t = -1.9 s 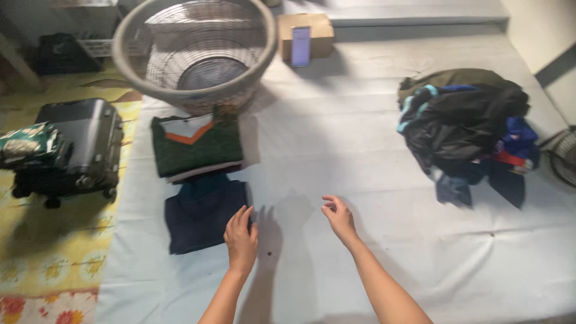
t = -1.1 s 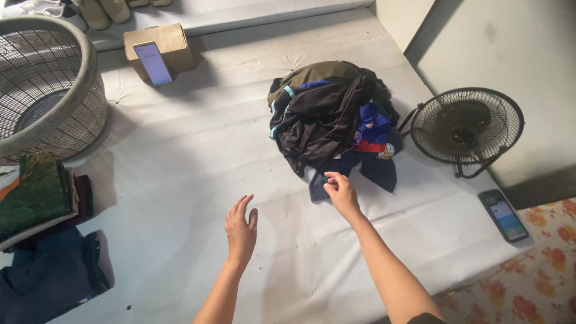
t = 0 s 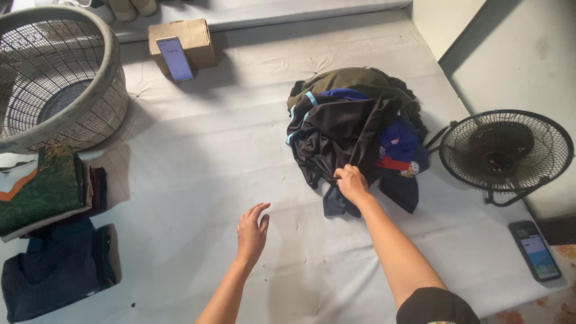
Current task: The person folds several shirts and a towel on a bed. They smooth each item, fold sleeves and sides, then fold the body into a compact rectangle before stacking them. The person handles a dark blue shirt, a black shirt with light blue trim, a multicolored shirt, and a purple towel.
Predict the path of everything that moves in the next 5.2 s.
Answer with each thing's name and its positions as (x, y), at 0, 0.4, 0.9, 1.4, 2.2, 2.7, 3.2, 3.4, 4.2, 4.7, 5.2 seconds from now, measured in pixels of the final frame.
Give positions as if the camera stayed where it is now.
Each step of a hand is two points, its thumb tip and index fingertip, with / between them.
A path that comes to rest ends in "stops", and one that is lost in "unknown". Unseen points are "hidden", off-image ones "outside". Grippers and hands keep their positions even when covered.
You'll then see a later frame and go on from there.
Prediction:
black shirt with light blue trim: (337, 140) (310, 192) (312, 191) (306, 203) (288, 225) (256, 256) (232, 210) (196, 156) (225, 196) (223, 201) (214, 204)
left hand: (267, 216)/(268, 205) (260, 224)/(261, 213) (252, 233)/(255, 222) (253, 233)/(257, 222) (268, 268)/(261, 262) (189, 297)/(190, 282) (133, 196)/(144, 190) (59, 164)/(47, 142) (182, 263)/(190, 245) (178, 277)/(180, 275) (153, 259)/(156, 259)
right hand: (340, 180)/(336, 177) (317, 237)/(311, 235) (315, 219)/(323, 207) (314, 225)/(312, 217) (319, 238)/(315, 229) (342, 202)/(337, 200) (322, 153)/(317, 144) (333, 125)/(336, 106) (321, 239)/(315, 233) (344, 244)/(339, 239) (338, 220)/(340, 215)

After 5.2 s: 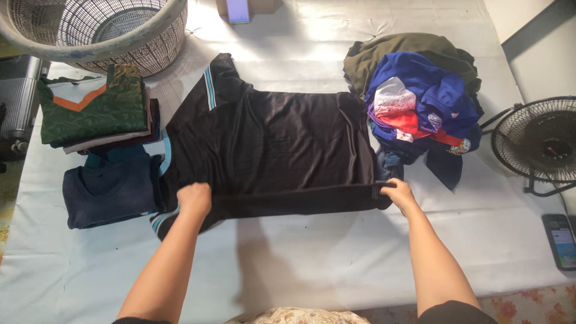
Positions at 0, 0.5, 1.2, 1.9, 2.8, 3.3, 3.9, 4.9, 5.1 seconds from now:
black shirt with light blue trim: (268, 153) (271, 148) (279, 149) (281, 154) (276, 160) (276, 157) (272, 155) stops
left hand: (202, 194)/(203, 195) (218, 187)/(224, 173) (256, 211)/(269, 195) (257, 214)/(269, 199) (188, 225)/(177, 217) (176, 211)/(175, 209) (172, 212)/(163, 197) (203, 196)/(205, 194) (218, 181)/(222, 177)
right hand: (380, 191)/(381, 187) (382, 191)/(390, 184) (386, 179)/(384, 175) (383, 205)/(390, 204) (271, 181)/(268, 175) (221, 165)/(216, 149) (233, 158)/(234, 147) (339, 186)/(333, 180) (367, 187)/(361, 181)

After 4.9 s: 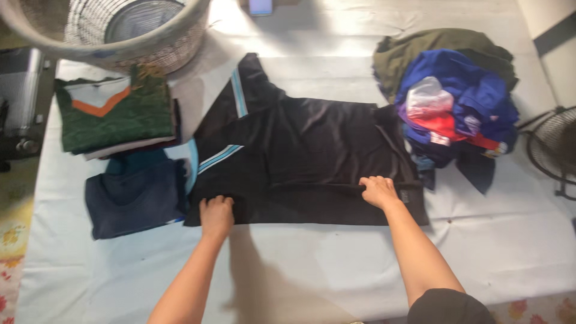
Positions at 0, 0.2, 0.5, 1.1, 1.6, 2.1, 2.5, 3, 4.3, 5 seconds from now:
black shirt with light blue trim: (301, 164) (298, 163) (300, 165) (301, 165) (307, 165) (302, 157) (300, 163) (311, 167) (305, 183) (301, 181)
left hand: (228, 205)/(230, 203) (244, 190)/(248, 186) (268, 183)/(271, 181) (287, 209)/(281, 186) (272, 162)/(275, 154) (290, 114)/(295, 102) (285, 106)/(289, 102) (274, 132)/(278, 127) (303, 207)/(305, 184) (301, 206)/(304, 184)
right hand: (368, 192)/(361, 185) (397, 193)/(389, 186) (411, 189)/(405, 187) (370, 203)/(378, 182) (397, 155)/(395, 150) (387, 114)/(378, 104) (384, 118)/(381, 110) (419, 134)/(417, 128) (411, 141)/(412, 144) (406, 175)/(419, 174)

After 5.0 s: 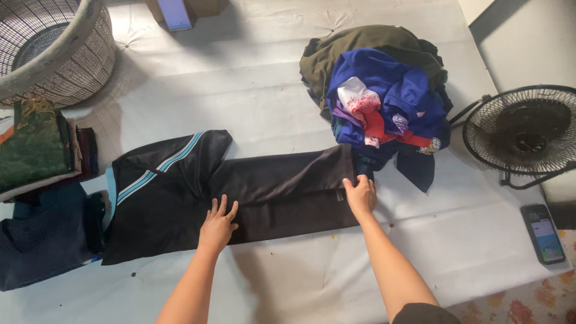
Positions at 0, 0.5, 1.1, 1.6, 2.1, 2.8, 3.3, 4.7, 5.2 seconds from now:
black shirt with light blue trim: (234, 200) (239, 208) (241, 214) (245, 215) (228, 218) (241, 221) (243, 221) (233, 218) (232, 214)
left hand: (236, 226)/(237, 202) (238, 238)/(240, 212) (186, 235)/(179, 212) (188, 241)/(183, 213) (181, 229)/(186, 214) (144, 231)/(144, 228) (151, 233)/(145, 225) (189, 209)/(194, 197) (233, 221)/(237, 215)
right hand: (345, 180)/(359, 177) (359, 212)/(363, 214) (292, 185)/(291, 180) (237, 158)/(247, 161) (172, 171)/(170, 158) (232, 204)/(224, 197) (234, 209)/(237, 208) (288, 216)/(292, 216) (356, 210)/(370, 206)

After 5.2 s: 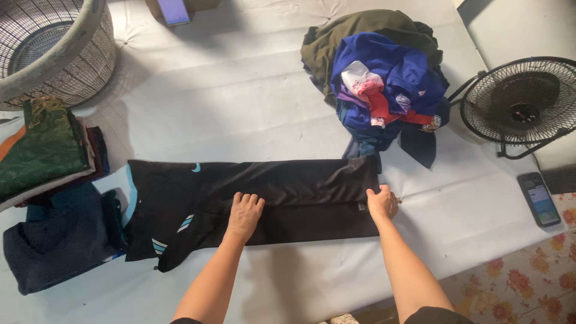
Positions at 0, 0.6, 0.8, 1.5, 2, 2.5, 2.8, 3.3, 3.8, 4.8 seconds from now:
black shirt with light blue trim: (252, 203) (258, 202) (259, 202) (268, 202) (261, 207) (261, 210) (266, 207) (270, 207) (265, 206) (250, 200)
left hand: (256, 208)/(259, 203) (259, 212)/(263, 197) (274, 218)/(275, 194) (241, 211)/(248, 197) (158, 270)/(166, 247) (153, 257)/(174, 235) (169, 232)/(168, 210) (160, 199)/(151, 194) (150, 184)/(139, 179) (263, 207)/(270, 202)
right hand: (369, 190)/(382, 186) (380, 186)/(385, 177) (341, 189)/(342, 170) (336, 182)/(331, 175) (229, 220)/(219, 212) (212, 225)/(213, 222) (240, 200)/(241, 190) (236, 205)/(237, 195) (234, 200)/(238, 195) (326, 211)/(327, 204)

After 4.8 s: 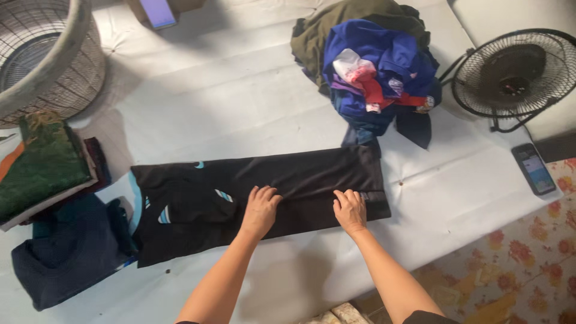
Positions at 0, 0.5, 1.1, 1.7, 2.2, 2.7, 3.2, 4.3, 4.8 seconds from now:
black shirt with light blue trim: (259, 198) (261, 196) (270, 199) (272, 200) (268, 196) (260, 197) (238, 207) (260, 203) (241, 207)
left hand: (274, 204)/(280, 197) (302, 220)/(310, 209) (306, 215)/(311, 208) (301, 204)/(301, 199) (312, 216)/(311, 193) (280, 197)/(280, 191) (249, 205)/(246, 202) (287, 210)/(280, 198) (260, 216)/(249, 204)
right hand: (335, 201)/(335, 193) (367, 186)/(365, 171) (373, 168)/(362, 155) (382, 189)/(379, 185) (369, 180)/(380, 172) (343, 175)/(351, 156) (292, 186)/(291, 173) (327, 188)/(322, 179) (282, 202)/(271, 183)

